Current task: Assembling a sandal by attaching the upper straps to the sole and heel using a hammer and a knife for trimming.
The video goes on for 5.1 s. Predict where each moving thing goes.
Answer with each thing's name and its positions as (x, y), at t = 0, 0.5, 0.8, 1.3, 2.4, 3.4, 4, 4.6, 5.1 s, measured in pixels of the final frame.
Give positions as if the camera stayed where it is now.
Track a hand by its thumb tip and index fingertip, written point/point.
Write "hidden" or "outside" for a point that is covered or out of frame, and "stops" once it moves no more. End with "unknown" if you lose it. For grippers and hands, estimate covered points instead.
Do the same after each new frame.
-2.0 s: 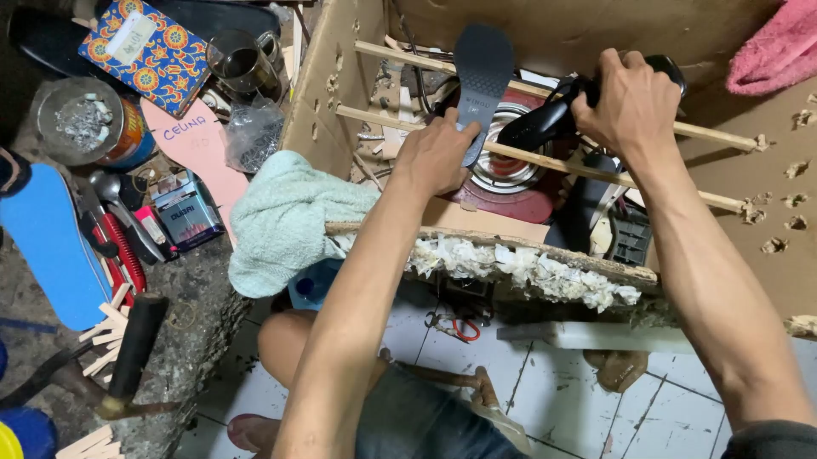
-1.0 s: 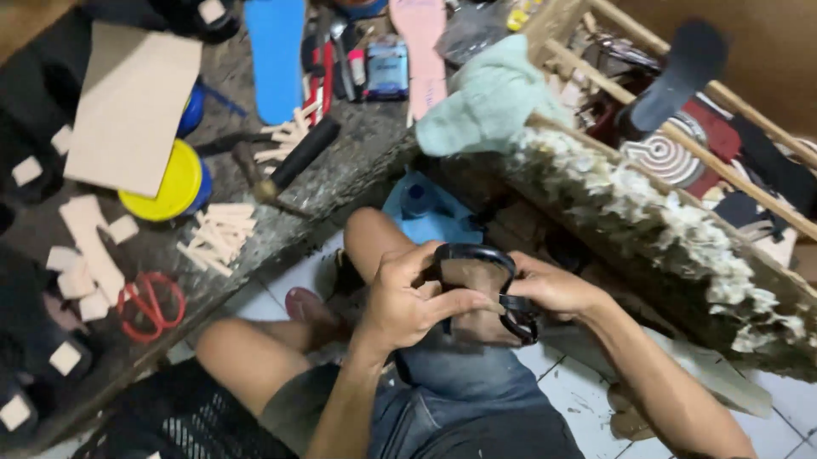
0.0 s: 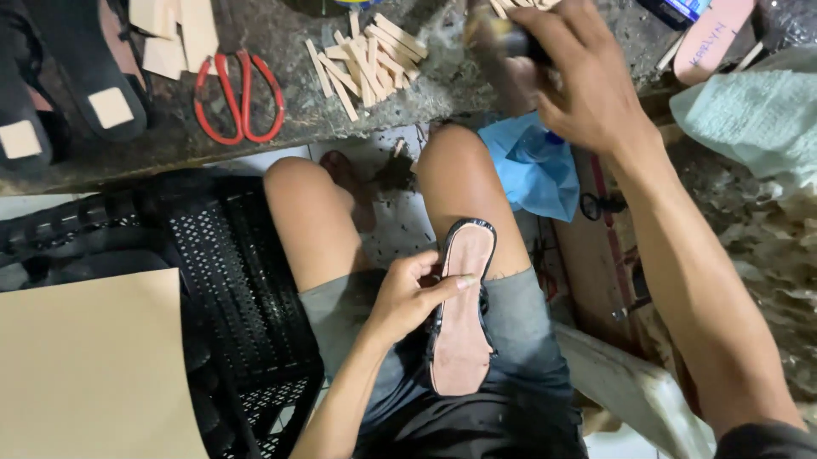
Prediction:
black strappy sandal upper with pink underside: (462, 310) (468, 302) (466, 299) (454, 299) (468, 305) (464, 307) (423, 275) (428, 273) (438, 287)
hammer with black handle: (513, 45) (639, 230) (597, 256) (535, 268) (619, 249) (568, 300) (571, 275) (597, 306) (591, 316)
left hand: (470, 280)/(442, 288) (482, 271)/(473, 266) (481, 268)/(475, 263) (480, 265)/(479, 252) (480, 277)/(470, 262) (453, 281)/(437, 253) (395, 288)/(377, 273) (396, 289)/(381, 277) (421, 302)/(406, 293)
right hand: (517, 61)/(518, 15) (618, 244)/(589, 239) (567, 273)/(558, 292) (521, 295)/(537, 297) (581, 261)/(573, 291) (553, 322)/(550, 352) (556, 294)/(552, 328) (591, 322)/(560, 343) (557, 330)/(546, 366)

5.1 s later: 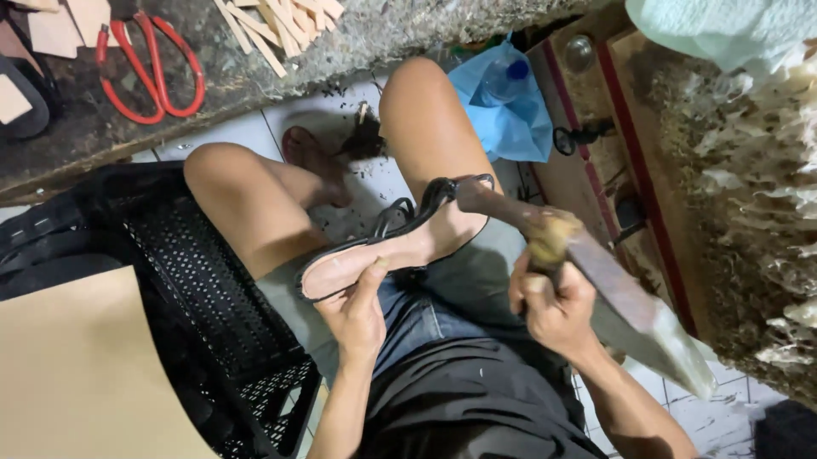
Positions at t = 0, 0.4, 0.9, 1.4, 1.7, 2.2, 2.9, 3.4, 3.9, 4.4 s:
black strappy sandal upper with pink underside: (400, 245) (384, 237) (356, 229) (375, 234) (366, 232) (357, 222) (372, 227) (373, 226) (368, 228) (364, 230)
hammer with black handle: (551, 249) (550, 266) (443, 349) (414, 343) stops
small beige strip: hidden hidden hidden hidden hidden (291, 88) (384, 272) (382, 286) (342, 253) (350, 247)
left hand: (384, 263)/(367, 255) (372, 246)/(353, 235) (339, 245)/(310, 228) (327, 246)/(311, 234) (321, 248)/(301, 235) (326, 246)/(295, 235) (342, 263)/(307, 235) (338, 265)/(318, 234) (346, 272)/(323, 235) (340, 255)/(324, 238)
right hand: (516, 267)/(510, 306) (524, 286)/(506, 317) (441, 369)/(451, 345) (347, 107)/(329, 114) (278, 37)/(309, 46) (312, 94)/(324, 87) (399, 279)/(413, 270) (415, 283)/(414, 280) (366, 245)/(361, 242) (369, 241)/(368, 238)

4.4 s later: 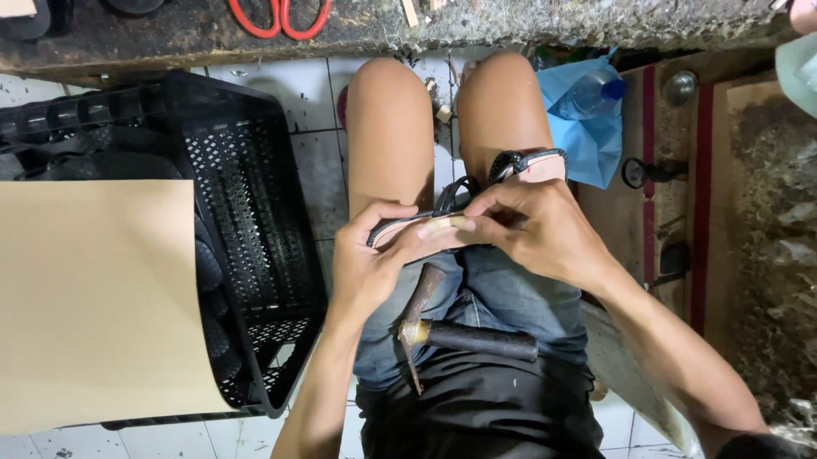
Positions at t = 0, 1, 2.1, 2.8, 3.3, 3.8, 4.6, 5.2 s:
black strappy sandal upper with pink underside: (462, 210) (470, 211) (462, 212) (462, 212) (473, 216) (478, 216) (477, 208) (474, 202)
small beige strip: hidden hidden outside (545, 145) (511, 287) (460, 253) (459, 240) (455, 236)
left hand: (427, 229)/(414, 207) (428, 221)/(417, 216) (427, 99)/(403, 72) outside (419, 245)/(387, 219) (423, 235)/(413, 204) (436, 243)/(413, 205) (443, 238)/(417, 212)
right hand: (467, 222)/(467, 220) (437, 37)/(432, 4) (502, 6)/(494, 3) (590, 166)/(583, 150) (539, 303)/(557, 290) (491, 259)/(488, 248) (482, 245)/(482, 239) (472, 227)/(500, 221)

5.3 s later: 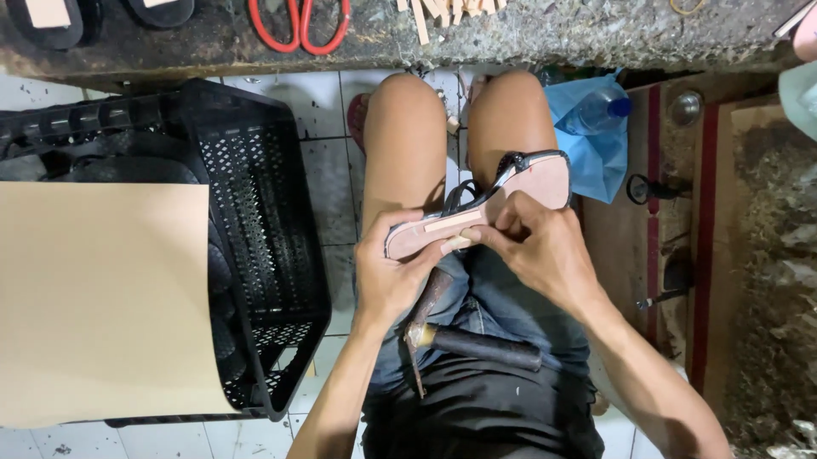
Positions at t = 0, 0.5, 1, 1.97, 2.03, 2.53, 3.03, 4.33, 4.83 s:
black strappy sandal upper with pink underside: (479, 213) (476, 215) (481, 217) (556, 321) (570, 330) outside (661, 314) (508, 285) (519, 290)
black outsole with block heel: hidden hidden hidden outside outside outside hidden (526, 367) (531, 369)
small beige strip: (453, 221) (450, 223) (456, 222) (552, 292) (568, 302) outside (665, 296) hidden hidden
small beige strip: (457, 242) (459, 244) (458, 246) (525, 297) (541, 306) outside (637, 295) hidden hidden
left hand: (447, 244)/(421, 215) (440, 249)/(419, 214) (442, 248)/(414, 204) (542, 252)/(530, 224) (563, 266)/(554, 239) outside (672, 251)/(656, 227) (482, 299)/(508, 261) (482, 307)/(511, 278)
right hand: (473, 234)/(504, 229) (483, 236)/(503, 233) (485, 237)/(509, 225) outside outside outside unknown

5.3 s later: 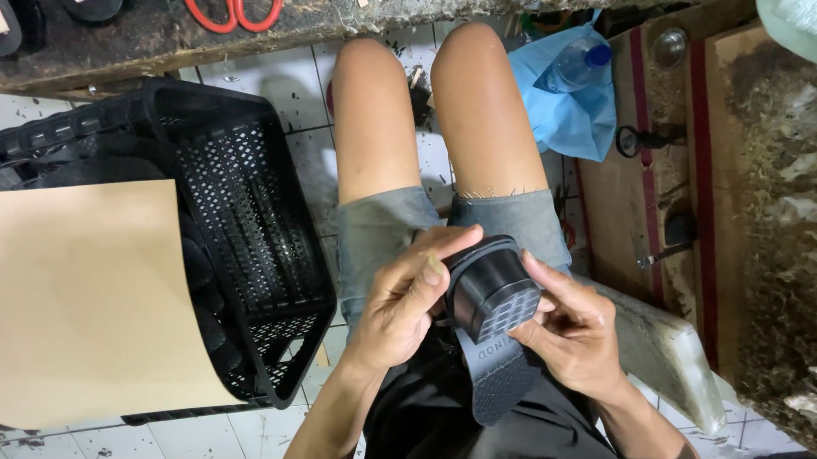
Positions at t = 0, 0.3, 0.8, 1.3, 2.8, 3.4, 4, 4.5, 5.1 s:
black strappy sandal upper with pink underside: (475, 246) (480, 249) (482, 253) (462, 279) (496, 228) (495, 222) (499, 213) (498, 210) (482, 238)
black outsole with block heel: (495, 325) (499, 325) (502, 324) (482, 335) (507, 280) (509, 273) (511, 267) (513, 261) (495, 291)
left hand: (439, 270)/(472, 235) (445, 272)/(477, 230) (513, 330)/(477, 234) (510, 352)/(480, 249) (497, 312)/(489, 287) (496, 308)/(481, 286) (501, 299)/(478, 295) (506, 283)/(483, 301) (484, 304)/(471, 307)
right hand: (507, 327)/(529, 259) (512, 324)/(533, 259) (505, 333)/(532, 259) (497, 349)/(511, 284) (529, 301)/(545, 279) (522, 285)/(545, 276) (517, 262)/(526, 242) (520, 259)/(531, 228) (528, 284)/(531, 266)

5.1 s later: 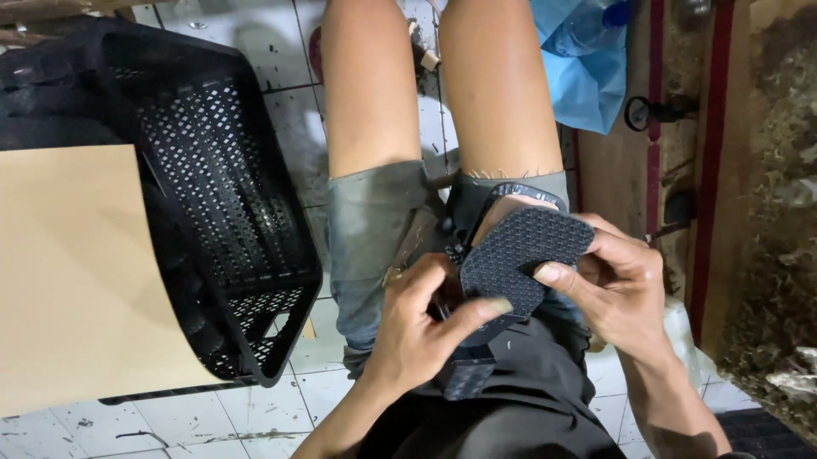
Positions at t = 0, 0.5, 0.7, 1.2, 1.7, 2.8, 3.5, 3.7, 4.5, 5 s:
black strappy sandal upper with pink underside: (492, 217) (477, 275) (475, 294) (478, 288) (481, 298) (474, 297) (444, 321) (442, 322) (431, 263) (425, 283)
black outsole with block heel: (508, 280) (476, 335) (475, 350) (477, 339) (482, 343) (488, 344) (495, 300) (495, 302) (404, 304) (393, 314)
left hand: (495, 294)/(477, 294) (419, 325)/(420, 311) (418, 334)/(417, 337) (429, 327)/(421, 337) (438, 334)/(424, 355) (460, 332)/(422, 314) (491, 332)/(472, 281) (487, 321)/(471, 303) (354, 295)/(356, 288) (365, 306)/(364, 284)
right hand: (539, 269)/(543, 249) (514, 342)/(528, 313) (549, 324)/(550, 320) (532, 320)/(541, 317) (526, 323)/(545, 332) (525, 305)/(520, 286) (538, 245)/(527, 235) (538, 249)/(526, 236) (450, 356)/(451, 279) (439, 358)/(434, 303)

